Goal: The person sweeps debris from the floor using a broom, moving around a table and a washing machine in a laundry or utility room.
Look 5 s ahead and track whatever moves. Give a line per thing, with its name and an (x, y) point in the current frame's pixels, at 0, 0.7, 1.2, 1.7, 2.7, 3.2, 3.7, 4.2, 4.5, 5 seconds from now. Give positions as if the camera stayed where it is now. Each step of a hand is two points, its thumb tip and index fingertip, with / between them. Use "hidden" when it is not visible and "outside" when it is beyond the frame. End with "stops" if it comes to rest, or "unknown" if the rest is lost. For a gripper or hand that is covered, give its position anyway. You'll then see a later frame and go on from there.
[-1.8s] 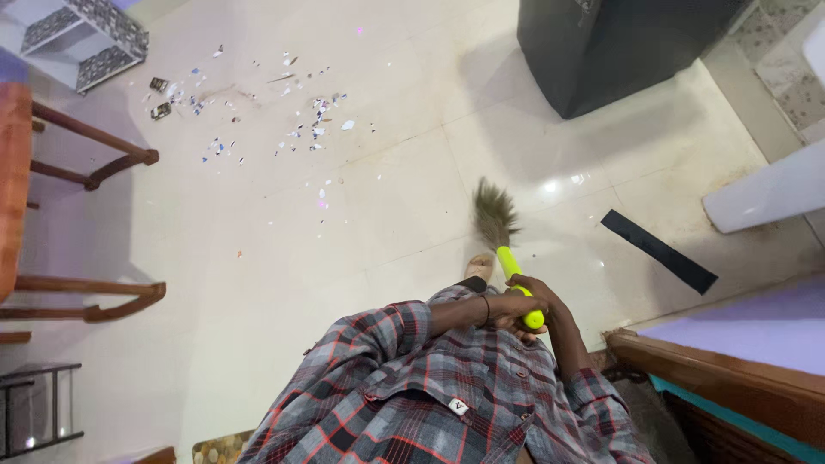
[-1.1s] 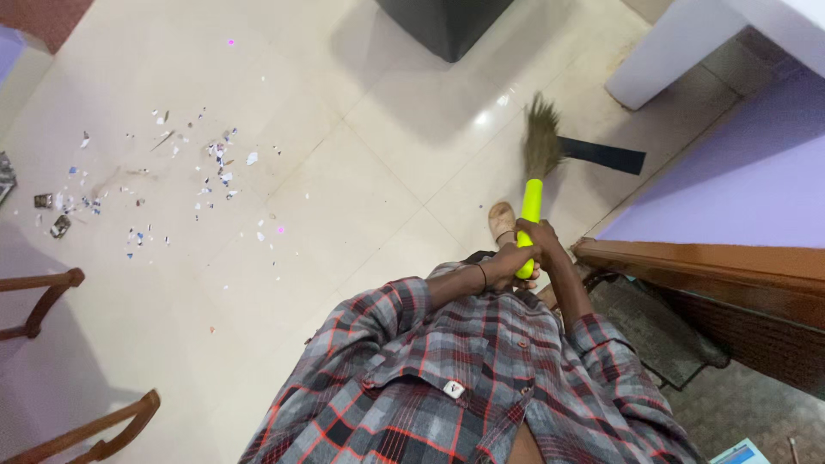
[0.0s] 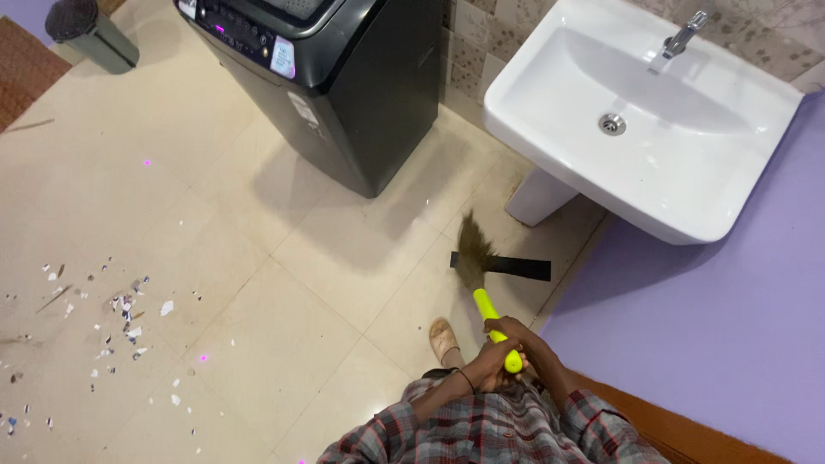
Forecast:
grass broom with neon yellow-green handle: (482, 296) (510, 256) (481, 229) (529, 190) (516, 165) (492, 183) (507, 154) (444, 199) (459, 179) (492, 140)
left hand: (519, 340)/(520, 346) (516, 317)/(517, 323) (531, 294)/(525, 293) (526, 237)/(528, 245) (517, 205)/(520, 213) (535, 216)/(536, 226) (509, 192)/(511, 200) (508, 201)/(511, 210) (517, 211)/(520, 219) (485, 179)/(490, 189)
right hand: (485, 317)/(489, 325) (494, 291)/(504, 289) (490, 268)/(490, 269) (507, 217)/(518, 216) (499, 187)/(508, 185) (507, 214)/(502, 211) (491, 177)/(499, 179) (468, 216)/(466, 219) (483, 210)/(478, 213) (473, 164)/(487, 166)

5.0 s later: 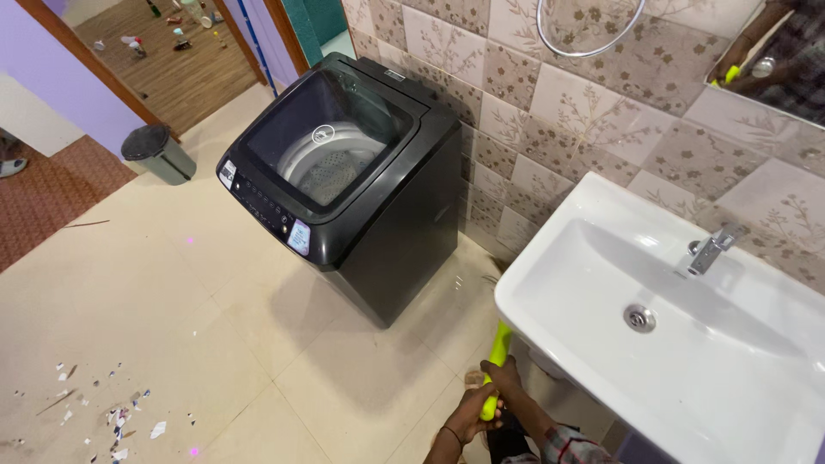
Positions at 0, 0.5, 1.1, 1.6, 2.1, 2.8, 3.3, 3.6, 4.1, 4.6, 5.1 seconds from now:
grass broom with neon yellow-green handle: (503, 335) (497, 328) (476, 353) (482, 320) (405, 389) (413, 379) (357, 409) (381, 395) outside outside (385, 454)
left hand: (494, 385)/(500, 395) (496, 359)/(500, 369) (520, 402)/(529, 421) (497, 377)/(507, 388) (469, 393)/(483, 406) (448, 397)/(459, 404) (422, 399)/(433, 403) (450, 417)/(458, 418) outside outside outside
right hand: (481, 361)/(498, 359) (482, 340)/(497, 336) (506, 390)/(500, 391) (475, 367)/(483, 356) (441, 409)/(442, 401) (430, 408)/(437, 409) (398, 416)/(398, 413) (425, 423)/(431, 428) outside outside outside

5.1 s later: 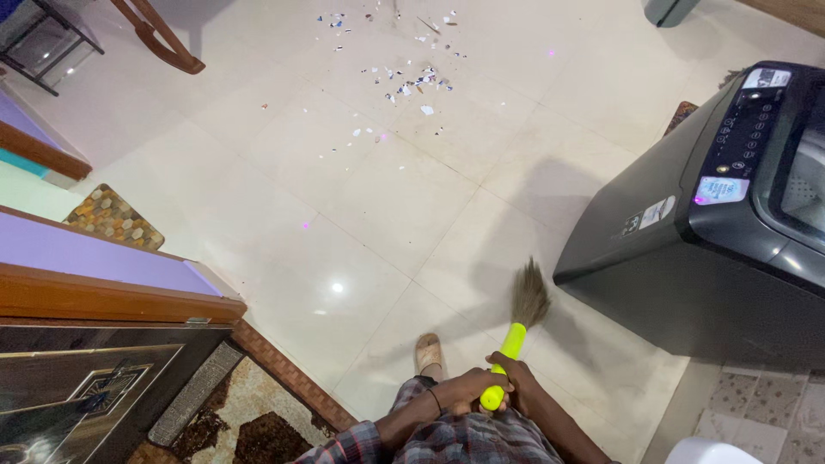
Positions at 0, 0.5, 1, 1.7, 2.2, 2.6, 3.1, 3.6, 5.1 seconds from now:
grass broom with neon yellow-green handle: (517, 333) (460, 313) (521, 308) (468, 295) (507, 287) (453, 294) (481, 262) (488, 271) (497, 215)
left hand: (512, 385)/(508, 392) (484, 343)/(485, 352) (523, 372)/(521, 374) (491, 337)/(492, 342) (500, 347)/(499, 355) (472, 329)/(472, 335) (487, 337)/(489, 337) (495, 293)/(500, 298) (500, 289)/(499, 291)
right hand: (492, 358)/(493, 367) (458, 332)/(457, 339) (504, 343)/(501, 350) (466, 323)/(466, 330) (487, 321)/(484, 326) (448, 318)/(450, 325) (469, 305)/(471, 311) (467, 286)/(466, 293) (478, 263)/(482, 262)

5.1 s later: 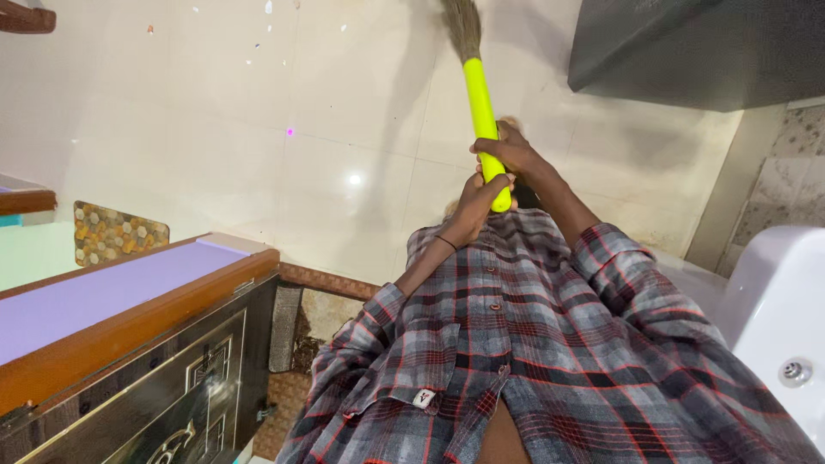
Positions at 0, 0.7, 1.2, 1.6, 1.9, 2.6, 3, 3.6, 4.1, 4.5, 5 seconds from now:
grass broom with neon yellow-green handle: (474, 75) (470, 101) (457, 137) (526, 16) (577, 11) outside outside outside outside outside outside
left hand: (509, 177)/(508, 176) (494, 216)/(494, 216) (507, 219)/(508, 222) (532, 125)/(531, 135) (566, 76)/(566, 87) outside outside outside outside outside outside
right hand: (473, 149)/(478, 141) (462, 184)/(477, 165) (468, 198)/(471, 193) (504, 107)/(514, 98) (543, 67)/(547, 81) outside outside outside outside outside outside

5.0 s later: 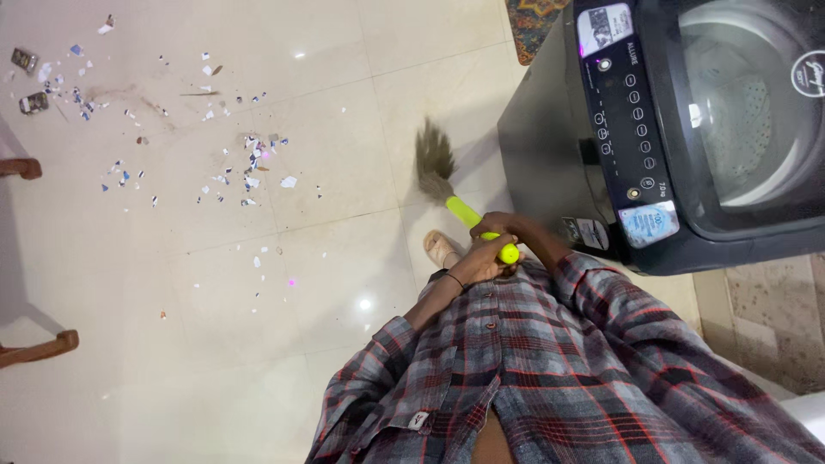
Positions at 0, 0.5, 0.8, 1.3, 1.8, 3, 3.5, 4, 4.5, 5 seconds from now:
grass broom with neon yellow-green handle: (455, 205) (492, 151) (475, 190) (450, 148) (455, 168) (425, 138) (440, 64) (441, 109) (445, 23) (459, 86)
left hand: (513, 236)/(517, 242) (508, 227)/(509, 235) (500, 232)/(503, 237) (486, 227)/(489, 234) (478, 208)/(482, 214) (467, 173)/(469, 177) (468, 145)/(467, 149) (470, 135)/(473, 141) (484, 94)/(484, 106) (474, 104)/(477, 119)
right hand: (475, 237)/(482, 241) (480, 210)/(497, 197) (471, 225)/(481, 228) (455, 211)/(468, 196) (454, 209)/(453, 202) (436, 172)/(443, 178) (442, 129)/(450, 128) (443, 139)/(449, 148) (453, 83)/(458, 86) (454, 122)/(450, 118)

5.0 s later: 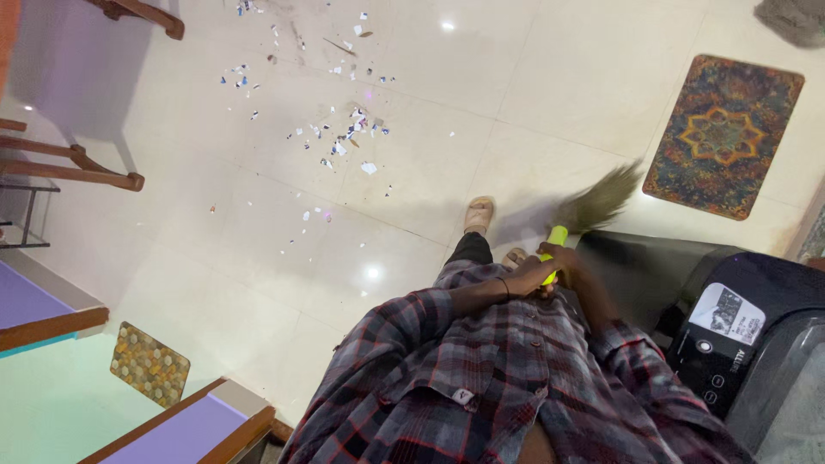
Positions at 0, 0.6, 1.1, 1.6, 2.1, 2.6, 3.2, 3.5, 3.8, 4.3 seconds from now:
grass broom with neon yellow-green handle: (559, 232) (605, 153) (558, 203) (604, 151) (555, 197) (677, 151) (720, 164) (821, 161) outside outside
left hand: (562, 260)/(557, 271) (579, 241)/(572, 244) (560, 253)/(557, 255) (567, 246)/(567, 245) (551, 240)/(549, 246) (594, 226)/(583, 232) (673, 178)/(655, 184) (736, 175)/(714, 178) (733, 185)/(722, 182) (797, 173)/(774, 178)
right hand: (535, 261)/(533, 251) (566, 203)/(563, 208) (527, 242)/(524, 230) (556, 211)/(563, 216) (529, 226)/(531, 224) (601, 185)/(604, 192) (662, 160)/(643, 170) (731, 156)/(720, 178) (753, 169)/(745, 191) (775, 152)/(761, 168)

